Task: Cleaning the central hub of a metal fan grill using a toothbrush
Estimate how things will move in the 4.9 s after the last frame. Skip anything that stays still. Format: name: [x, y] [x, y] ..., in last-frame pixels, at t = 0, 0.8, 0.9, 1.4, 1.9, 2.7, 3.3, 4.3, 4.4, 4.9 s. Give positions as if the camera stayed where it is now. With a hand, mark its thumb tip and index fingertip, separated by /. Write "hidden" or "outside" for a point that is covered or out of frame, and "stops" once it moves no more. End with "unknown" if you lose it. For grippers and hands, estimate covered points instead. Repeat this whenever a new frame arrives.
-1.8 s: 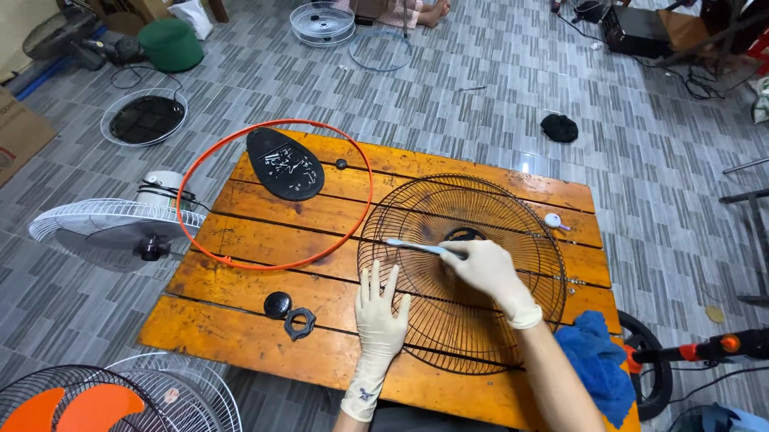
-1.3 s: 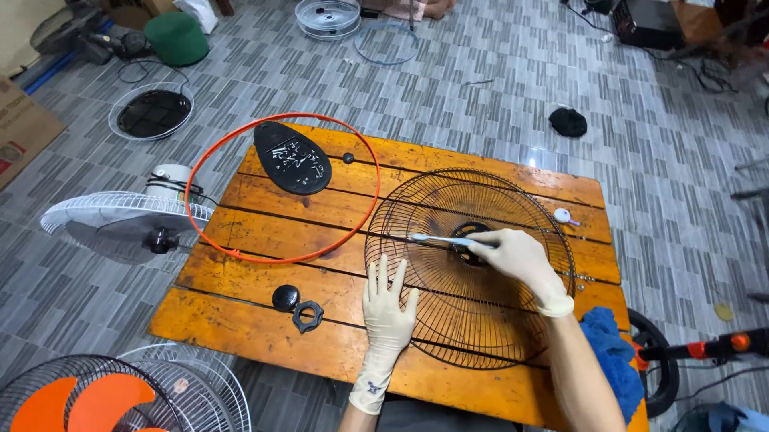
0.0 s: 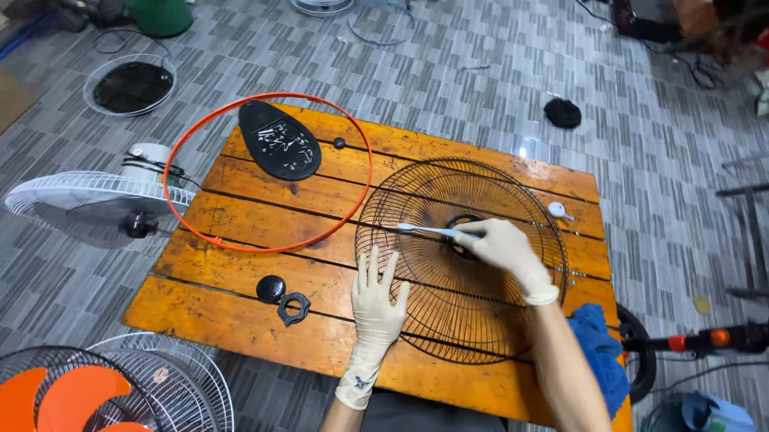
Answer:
light blue toothbrush: [439, 230] [434, 228] [445, 231] [432, 234] [445, 237] [440, 216] [432, 216] [436, 219] [450, 215] [452, 220]
left hand: [406, 283]/[396, 255] [406, 282]/[396, 253] [406, 282]/[396, 254] [403, 285]/[394, 253] [401, 281]/[389, 253] [403, 283]/[393, 252] [404, 282]/[378, 251] stops
right hand: [449, 235]/[448, 228] [447, 235]/[444, 228] [455, 236]/[453, 229] [449, 245]/[447, 237] [462, 241]/[456, 242] [462, 192]/[460, 204] [451, 197]/[449, 207] [458, 200]/[460, 211] [468, 198]/[465, 208] [471, 202]/[470, 213]

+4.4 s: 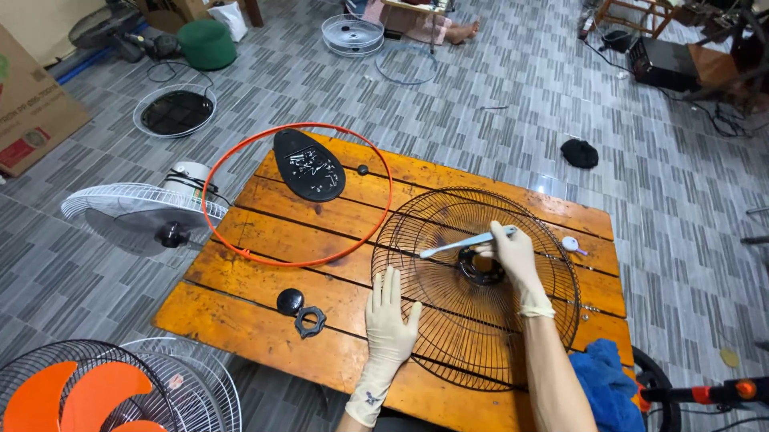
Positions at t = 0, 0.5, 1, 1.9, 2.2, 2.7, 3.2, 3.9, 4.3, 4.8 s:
light blue toothbrush: [467, 241] [469, 246] [456, 246] [476, 251] [468, 250] [465, 251] [453, 252] [473, 251] [462, 252] [469, 257]

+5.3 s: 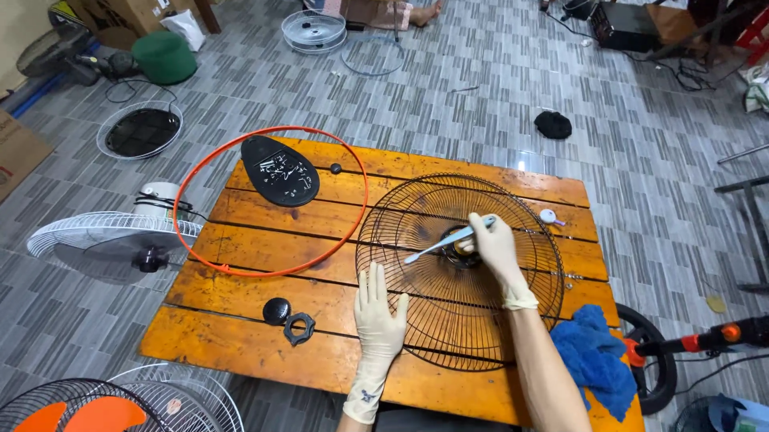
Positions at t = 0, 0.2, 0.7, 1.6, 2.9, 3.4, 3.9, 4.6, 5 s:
light blue toothbrush: [449, 240] [435, 247] [450, 246] [429, 256] [438, 251] [439, 248] [445, 243] [432, 243] [444, 251]
right hand: [466, 217]/[468, 229] [456, 224]/[459, 234] [469, 224]/[470, 233] [456, 231]/[459, 240] [461, 227]/[462, 236] [459, 221]/[462, 231] [462, 219]/[465, 230] [457, 216]/[459, 226] [462, 225]/[463, 233]

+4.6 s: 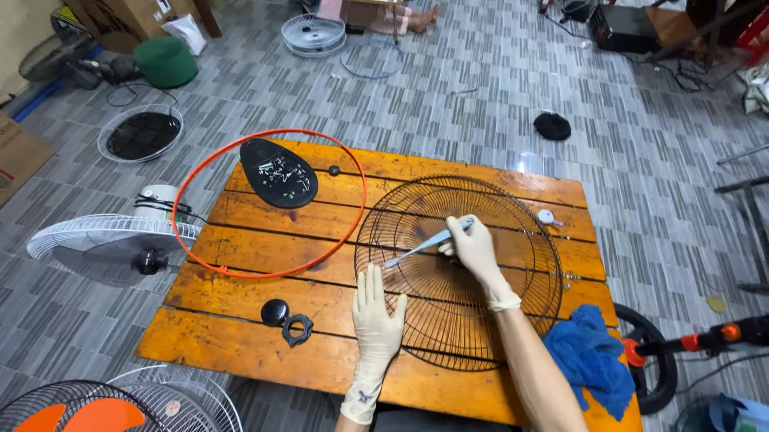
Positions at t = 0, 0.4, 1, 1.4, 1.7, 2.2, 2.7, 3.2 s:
light blue toothbrush: [430, 242] [442, 250] [441, 249] [441, 250] [440, 250] [453, 244] [429, 262] [433, 259]
left hand: [404, 295]/[376, 268] [406, 295]/[377, 267] [408, 296]/[379, 268] [406, 295]/[378, 268] [404, 295]/[376, 268] [405, 295]/[376, 267] [422, 303]/[377, 266] [420, 302]/[376, 268]
right hand: [455, 215]/[457, 225] [460, 224]/[461, 232] [457, 222]/[460, 234] [459, 225]/[462, 236] [460, 222]/[462, 231] [467, 219]/[468, 229] [447, 229]/[450, 239] [454, 223]/[458, 233]

